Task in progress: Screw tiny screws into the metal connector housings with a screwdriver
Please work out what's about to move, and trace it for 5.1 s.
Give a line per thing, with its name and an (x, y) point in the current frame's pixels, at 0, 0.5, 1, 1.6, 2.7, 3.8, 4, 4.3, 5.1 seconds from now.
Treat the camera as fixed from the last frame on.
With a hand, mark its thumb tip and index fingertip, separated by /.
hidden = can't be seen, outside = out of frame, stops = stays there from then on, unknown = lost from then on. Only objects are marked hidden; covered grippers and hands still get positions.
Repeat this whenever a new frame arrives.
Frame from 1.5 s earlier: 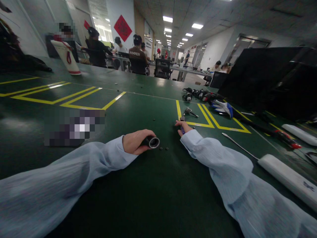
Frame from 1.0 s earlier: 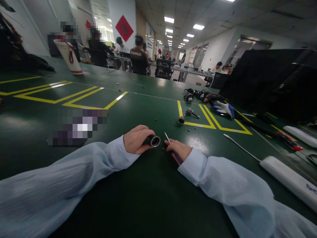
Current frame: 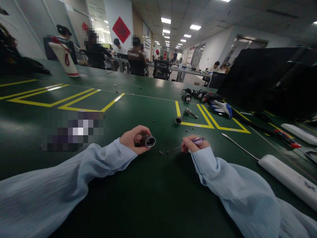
metal connector housing: (149, 141) (146, 134) (152, 140) (151, 141) (151, 139) (152, 141) (152, 141) (152, 142) (152, 139)
purple-handled screwdriver: (189, 144) (183, 143) (174, 153) (170, 157) (181, 149) (173, 156) (173, 156) (173, 157) (181, 156)
tiny screw: (167, 152) (158, 142) hidden hidden hidden hidden hidden hidden hidden
left hand: (150, 149)/(150, 135) (146, 141)/(149, 128) (155, 143)/(155, 134) (153, 142)/(154, 136) (152, 143)/(154, 134) (154, 140)/(155, 135) (154, 140)/(156, 135) (154, 141)/(155, 137) (151, 137)/(153, 132)
right hand: (183, 137)/(183, 146) (180, 141)/(177, 143) (168, 154)/(163, 150) (166, 159)/(159, 155) (176, 148)/(173, 151) (168, 159)/(163, 154) (167, 159)/(163, 154) (167, 159)/(162, 156) (174, 152)/(174, 160)

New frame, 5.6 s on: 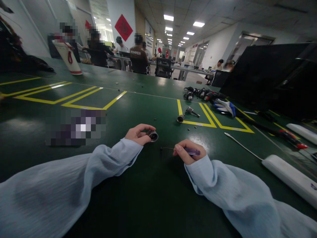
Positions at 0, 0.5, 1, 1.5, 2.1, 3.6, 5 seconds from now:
purple-handled screwdriver: (182, 151) (182, 151) (184, 149) (176, 152) (183, 153) (173, 156) (173, 158)
tiny screw: (161, 149) (160, 149) (157, 148) (154, 149) (159, 156) hidden hidden
left hand: (151, 139)/(154, 130) (159, 144)/(158, 133) (157, 142)/(155, 130) (156, 140)/(153, 129) (156, 140)/(154, 130) (157, 141)/(154, 135) (156, 141)/(155, 138)
right hand: (175, 146)/(175, 153) (174, 148)/(174, 155) (175, 146)/(173, 152) (170, 153)/(168, 155) (177, 146)/(176, 158) (165, 158)/(163, 155) (168, 159)/(164, 157)

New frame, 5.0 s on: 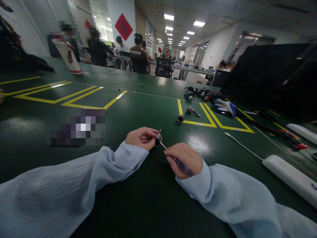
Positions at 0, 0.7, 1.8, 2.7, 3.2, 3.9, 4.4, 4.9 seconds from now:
metal connector housing: (158, 139) (158, 140) (158, 140) (158, 140) (145, 122) (142, 115) (158, 137) (160, 144)
purple-handled screwdriver: (174, 158) (171, 162) (170, 163) (171, 164) (170, 167) (182, 151) (182, 160) (186, 153)
left hand: (157, 141)/(156, 138) (157, 141)/(156, 139) (156, 141)/(156, 140) (157, 141)/(155, 140) (144, 123)/(143, 117) (147, 117)/(145, 108) (169, 141)/(162, 137) (167, 144)/(162, 144)
right hand: (169, 159)/(165, 156) (167, 160)/(163, 158) (166, 161)/(161, 159) (166, 162)/(161, 160) (166, 169)/(160, 166) (177, 151)/(172, 151) (178, 168)/(173, 162) (179, 153)/(174, 156)

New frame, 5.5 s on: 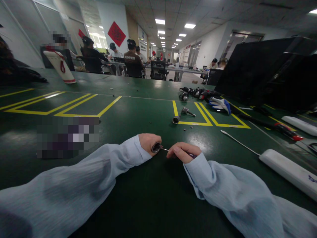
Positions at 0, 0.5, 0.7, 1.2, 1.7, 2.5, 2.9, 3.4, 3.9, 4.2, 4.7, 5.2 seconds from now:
metal connector housing: (157, 148) (157, 148) (156, 148) (157, 147) (155, 146) (155, 145) (154, 144) (152, 143) (153, 144) (152, 145) (154, 143) (152, 139)
purple-handled screwdriver: (178, 153) (174, 151) (173, 151) (172, 151) (172, 149) (172, 150) (172, 150) (170, 149) (171, 149) (171, 149) (176, 152) (173, 154)
left hand: (161, 147)/(156, 148) (162, 147)/(157, 148) (162, 146)/(157, 147) (161, 146)/(156, 146) (162, 147)/(157, 147) (161, 145)/(156, 145) (162, 146)/(156, 145) (162, 145)/(156, 144) (161, 145)/(157, 145) (161, 147)/(157, 147) (162, 143)/(156, 143) (164, 141)/(154, 141)
right hand: (173, 147)/(169, 156) (175, 146)/(170, 154) (174, 146)/(169, 154) (174, 147)/(170, 154) (176, 145)/(171, 152) (175, 146)/(169, 153) (175, 148)/(168, 154) (173, 146)/(166, 151) (173, 145)/(166, 150) (174, 144)/(168, 149) (171, 149)/(164, 153) (168, 156)/(163, 157)

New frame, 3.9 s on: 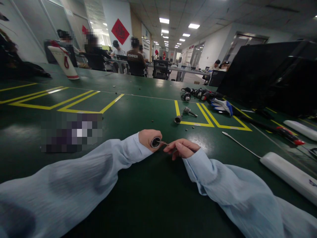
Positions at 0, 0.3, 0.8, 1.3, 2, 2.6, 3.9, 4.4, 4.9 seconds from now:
metal connector housing: (156, 142) (154, 143) (156, 141) (154, 137) (154, 138) hidden (147, 147) (156, 156) (155, 150)
purple-handled screwdriver: (173, 147) (173, 147) (178, 150) (176, 152) (187, 147) (180, 137) (179, 156) (189, 153) (191, 154)
left hand: (163, 144)/(159, 143) (163, 145)/(159, 145) (164, 141)/(158, 142) (166, 139)/(157, 139) (165, 140)/(157, 140) (174, 166)/(164, 160) (150, 136)/(150, 148) (161, 160)/(156, 157) (165, 170)/(166, 159)
right hand: (176, 143)/(169, 148) (177, 143)/(171, 147) (173, 147)/(167, 151) (170, 154)/(166, 155) (182, 147)/(180, 152) (173, 137)/(171, 138) (173, 162)/(169, 160) (188, 139)/(186, 157) (185, 142)/(186, 161)

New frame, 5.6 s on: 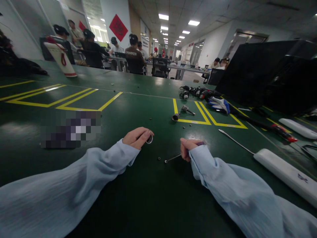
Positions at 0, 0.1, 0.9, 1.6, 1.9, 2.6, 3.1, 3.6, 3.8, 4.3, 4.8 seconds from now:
metal connector housing: (149, 138) (147, 137) (150, 139) (152, 141) (151, 145) stops
purple-handled screwdriver: (185, 153) (183, 150) (185, 149) (185, 144) (181, 154) (179, 161) (182, 162) (182, 160) (182, 160) (182, 161) (179, 160)
tiny screw: (165, 161) (162, 158) (163, 157) (160, 143) (154, 147) hidden hidden hidden hidden hidden hidden
left hand: (150, 133)/(153, 137) (146, 129)/(152, 134) (163, 168)/(155, 158) (152, 144)/(155, 135) (151, 149)/(158, 138) (152, 149)/(157, 136) stops
right hand: (179, 138)/(183, 157) (180, 136)/(181, 153) (184, 135)/(185, 151) (187, 136)/(182, 144) (176, 152)/(174, 157) (171, 162)/(169, 166) (173, 162)/(172, 166) (172, 160)/(172, 164) (173, 159)/(172, 164) (172, 160)/(172, 165) (170, 159)/(169, 164)

